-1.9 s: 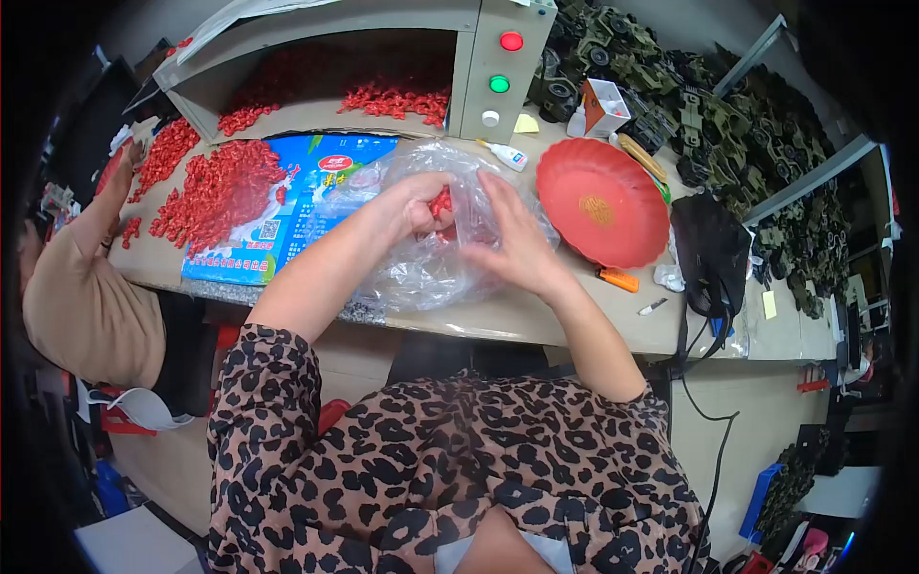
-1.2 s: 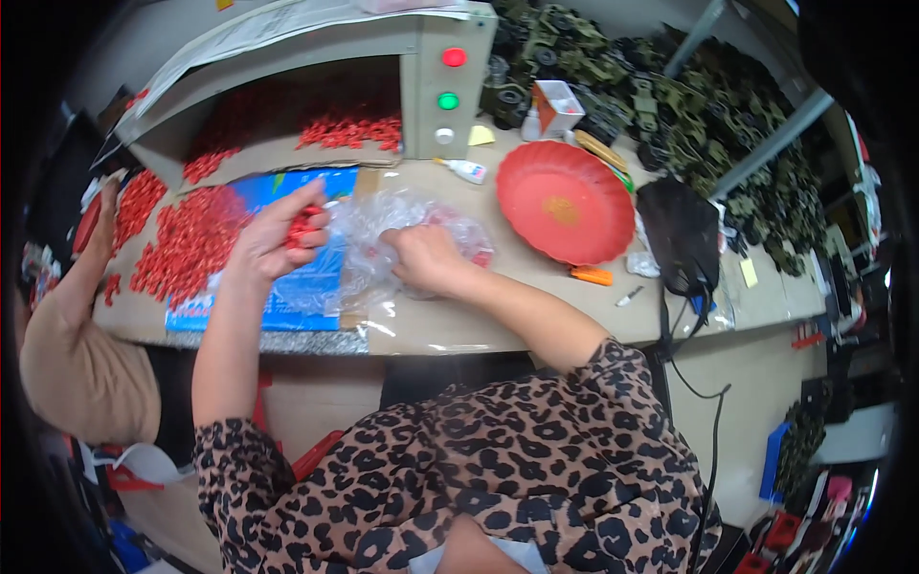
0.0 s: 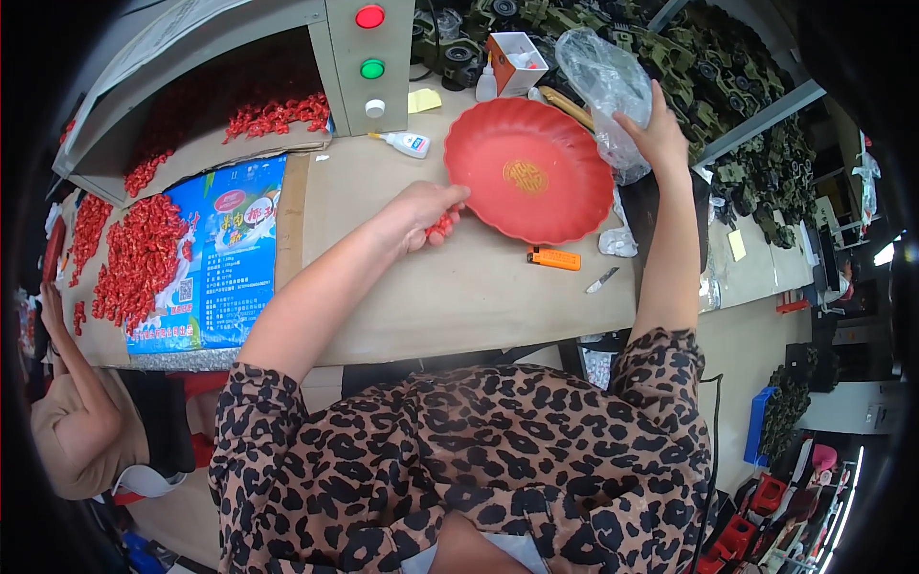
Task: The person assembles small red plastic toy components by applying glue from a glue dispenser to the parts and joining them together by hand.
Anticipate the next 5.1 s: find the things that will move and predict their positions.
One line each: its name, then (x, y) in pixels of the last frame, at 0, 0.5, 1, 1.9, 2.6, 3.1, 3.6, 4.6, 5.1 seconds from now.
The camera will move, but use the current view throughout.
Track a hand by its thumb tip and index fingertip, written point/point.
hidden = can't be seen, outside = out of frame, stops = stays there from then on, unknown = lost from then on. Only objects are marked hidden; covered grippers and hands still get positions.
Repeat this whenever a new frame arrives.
handful of small red plastic parts: (441, 224) (434, 235) (426, 246) stops
orange lighter: (554, 258) (546, 254) (541, 257) (554, 259) (618, 255) (448, 313) (311, 387) (327, 376) (331, 376)
white glue bottle with yellow tip: (406, 143) (406, 143) (406, 143) (402, 145) (380, 149) (335, 279) (303, 434) (335, 417) (341, 410)
left hand: (474, 189)/(461, 210) (469, 253)/(454, 244) (453, 255)/(469, 228) (406, 140)/(372, 160) (402, 158)/(382, 168) (349, 293)/(343, 272) (317, 434)/(309, 423) (347, 418)/(343, 410) (352, 413)/(346, 405)
right hand: (614, 118)/(655, 91) (563, 260)/(569, 243) (542, 266)/(550, 247) (555, 267)/(562, 252) (634, 244)/(617, 228) (453, 299)/(430, 295) (314, 391)/(315, 384) (317, 379)/(335, 363) (324, 375)/(336, 359)

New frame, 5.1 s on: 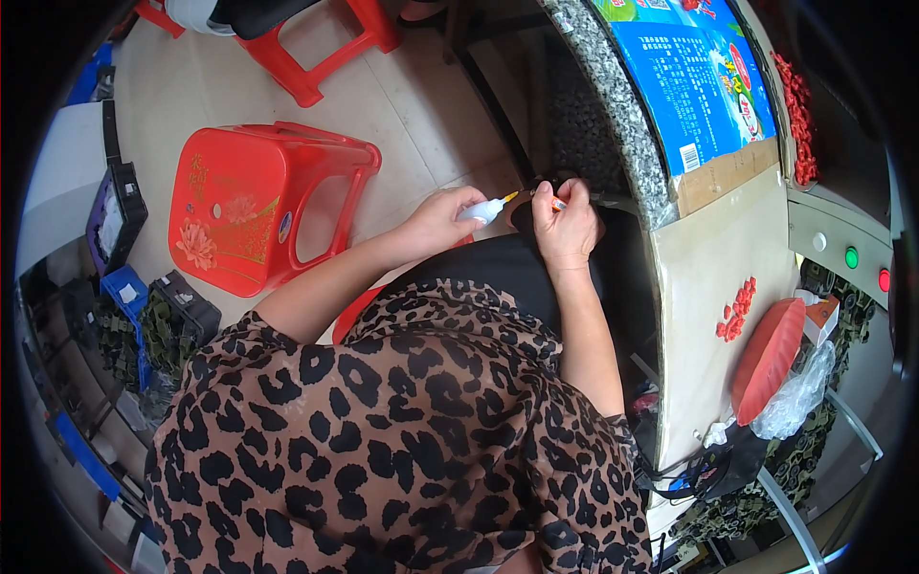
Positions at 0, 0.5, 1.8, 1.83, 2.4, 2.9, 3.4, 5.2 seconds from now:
right hand: (544, 185)/(563, 196) (542, 187)/(562, 196) (576, 172)/(567, 193) (575, 172)/(567, 193) (573, 173)/(564, 193) (561, 177)/(563, 195) (543, 185)/(559, 203) (539, 186)/(553, 202)

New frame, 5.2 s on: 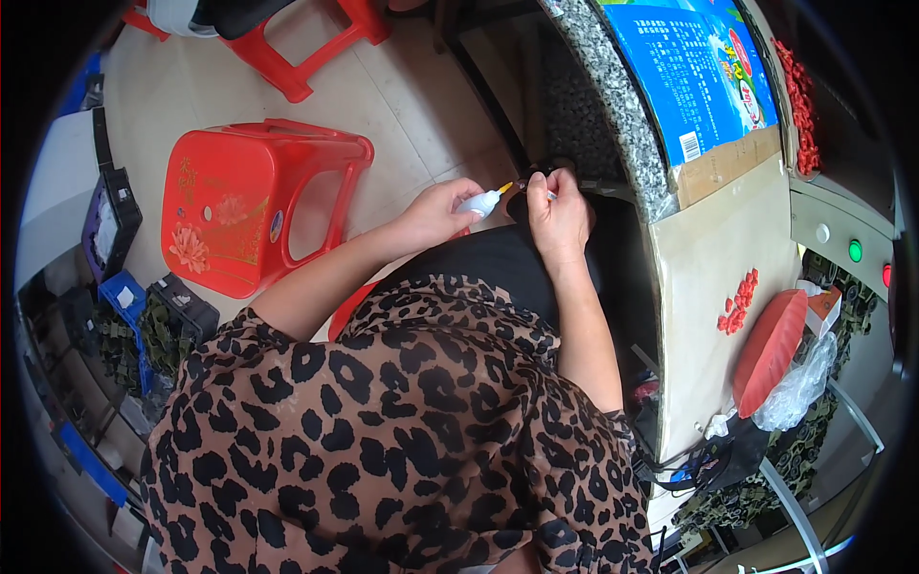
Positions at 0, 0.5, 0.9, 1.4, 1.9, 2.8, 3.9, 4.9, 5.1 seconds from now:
orange lighter: (550, 194) (560, 256) (719, 398) (723, 409) stops
white glue bottle with yellow tip: (481, 204) (464, 184) (550, 242) (673, 369) (685, 400) (675, 397) (735, 345) stops
left hand: (480, 217)/(483, 204) (461, 199)/(468, 182) (534, 260)/(557, 233) (662, 379)/(679, 362) (678, 412)/(685, 398) (667, 405)/(675, 396) (711, 315)/(756, 288) (783, 110)/(785, 116) (800, 133)/(809, 134)
right hand: (536, 177)/(551, 193) (528, 271)/(551, 247) (709, 397)/(720, 396) (708, 421)/(718, 420) (719, 443)/(722, 429) (711, 428)/(719, 423) (735, 350)/(743, 333) stops

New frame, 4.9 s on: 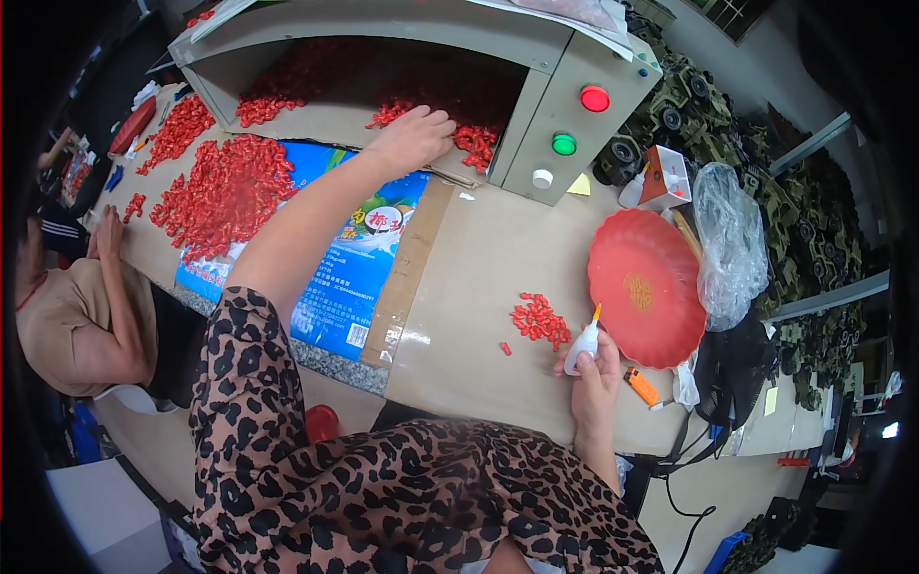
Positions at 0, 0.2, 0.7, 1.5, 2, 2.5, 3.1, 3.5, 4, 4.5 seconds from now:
white glue bottle with yellow tip: (583, 347) (583, 351) (584, 356) (567, 358) (573, 372) (567, 385) (565, 386) (566, 386) (572, 381) (574, 364)
red toy figure body: hidden hidden (493, 342) (496, 354) (497, 361) (496, 362) (497, 363) (497, 362) (496, 361) (500, 370)
left hand: (434, 149)/(444, 144) (450, 149)/(454, 137) (492, 351)/(494, 334) (505, 367)/(502, 342) (505, 374)/(497, 352) (506, 374)/(497, 355) (507, 374)/(497, 355) (506, 374)/(497, 354) (504, 373)/(494, 348) (492, 353)/(514, 347)
right hand: (583, 355)/(587, 330) (586, 359)/(587, 331) (593, 368)/(587, 348) (580, 363)/(570, 348) (580, 371)/(578, 360) (560, 389)/(573, 374) (557, 390)/(571, 375) (558, 388)/(574, 376) (569, 382)/(576, 370) (600, 356)/(580, 354)

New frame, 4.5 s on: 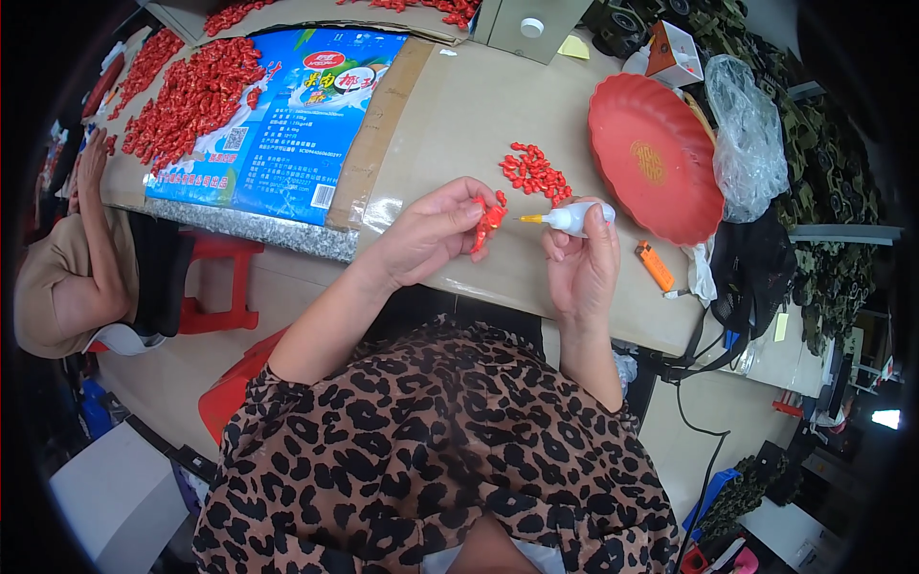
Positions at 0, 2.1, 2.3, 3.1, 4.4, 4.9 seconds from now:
red toy figure body: (488, 224) (486, 250) (487, 245) (494, 223) (496, 219) (483, 225)
left hand: (478, 202)/(504, 198) (495, 229)/(521, 237) unknown
right hand: (608, 210)/(584, 207) (572, 228)/(572, 222) unknown

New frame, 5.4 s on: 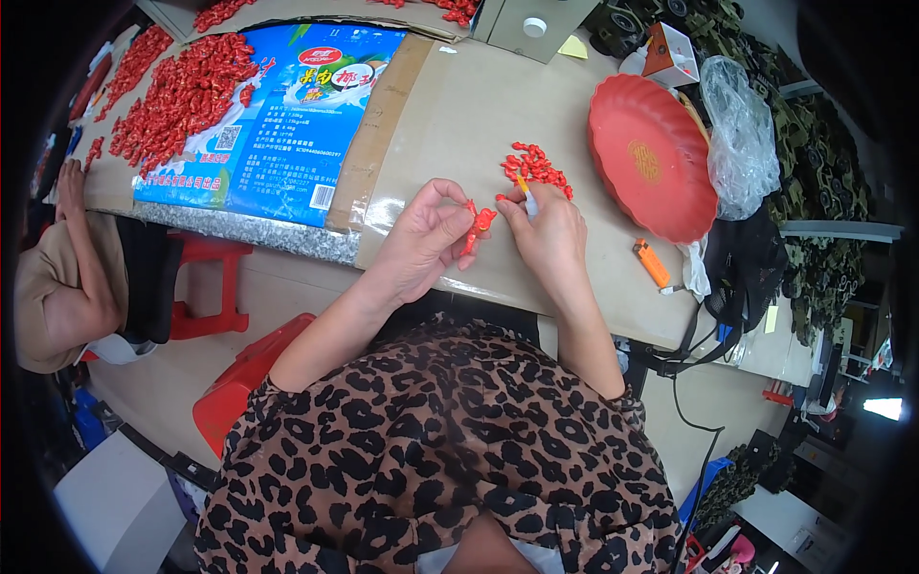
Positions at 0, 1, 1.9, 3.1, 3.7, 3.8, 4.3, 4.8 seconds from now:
white glue bottle with yellow tip: (531, 204) (576, 249) (567, 264) (566, 257) (560, 255) (559, 256) (556, 250) (555, 249)
red toy figure body: (480, 224) (498, 232) (502, 248) (505, 242) (501, 242) stops
small red toy limb piece: (500, 198) (545, 232) (522, 256) (518, 251) (512, 253) stops
left hand: (470, 211)/(468, 205) (502, 236)/(514, 234) (505, 254)/(512, 252) (504, 246)/(509, 246) (507, 250)/(524, 242) (506, 251)/(523, 243) stops
right hand: (507, 212)/(523, 199) (554, 233)/(551, 234) (531, 252)/(534, 257) (529, 253)/(529, 250) (521, 255)/(524, 254) stops

